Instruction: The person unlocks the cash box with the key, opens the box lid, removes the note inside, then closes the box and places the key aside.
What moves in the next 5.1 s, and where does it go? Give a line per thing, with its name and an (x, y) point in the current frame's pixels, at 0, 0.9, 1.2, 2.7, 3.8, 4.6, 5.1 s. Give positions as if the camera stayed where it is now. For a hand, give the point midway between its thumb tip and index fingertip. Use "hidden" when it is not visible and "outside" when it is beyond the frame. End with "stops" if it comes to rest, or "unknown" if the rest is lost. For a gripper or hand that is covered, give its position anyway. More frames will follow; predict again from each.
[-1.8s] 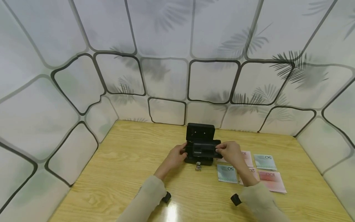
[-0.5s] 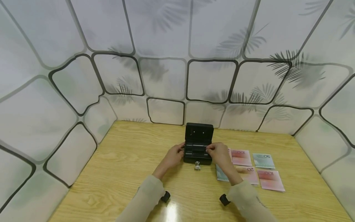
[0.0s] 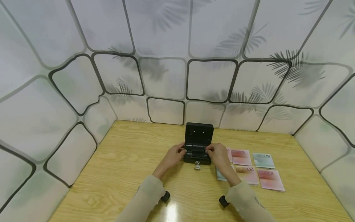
black metal cash box with hinged lid: (199, 142) (199, 142) (199, 142) (198, 141) (198, 143) (198, 148) (198, 150)
left hand: (186, 145) (186, 146) (186, 146) (187, 121) (188, 133) (188, 144) (188, 149)
right hand: (206, 150) (206, 151) (206, 151) (212, 124) (209, 136) (209, 147) (209, 152)

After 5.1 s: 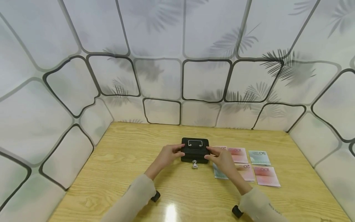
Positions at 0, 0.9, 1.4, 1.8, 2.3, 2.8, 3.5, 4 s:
right hand: (205, 151) (205, 152) (209, 154) (200, 164) (195, 168) stops

